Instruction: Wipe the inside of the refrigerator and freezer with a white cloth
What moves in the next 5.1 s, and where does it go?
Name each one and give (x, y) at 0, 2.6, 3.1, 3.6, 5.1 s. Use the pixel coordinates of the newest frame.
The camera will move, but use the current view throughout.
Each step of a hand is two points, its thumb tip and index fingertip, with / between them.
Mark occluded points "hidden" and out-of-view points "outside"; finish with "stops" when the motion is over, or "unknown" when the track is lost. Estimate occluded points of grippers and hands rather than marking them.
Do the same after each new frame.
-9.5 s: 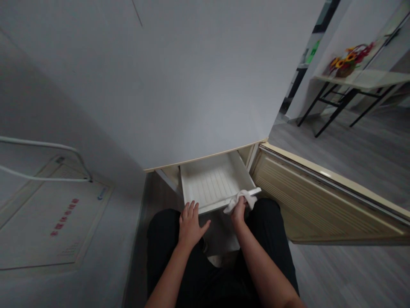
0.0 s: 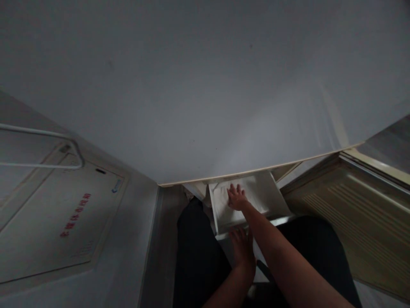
white cloth: (224, 193) hidden hidden (224, 228) (260, 187)

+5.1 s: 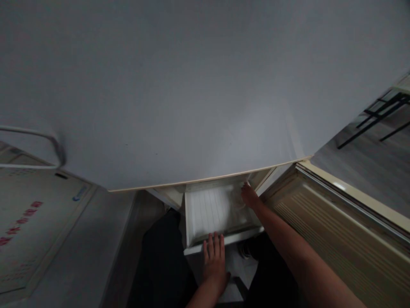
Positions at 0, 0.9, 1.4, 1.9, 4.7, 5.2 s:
white cloth: (239, 198) (246, 192) (250, 207) (255, 226) (255, 236) (234, 250)
left hand: (230, 273)/(222, 237) (227, 272)/(222, 236) (228, 273)/(222, 236) (222, 267)/(219, 237) (215, 265)/(209, 238) (214, 285)/(214, 247)
right hand: (244, 199)/(242, 200) (249, 197)/(250, 188) unknown

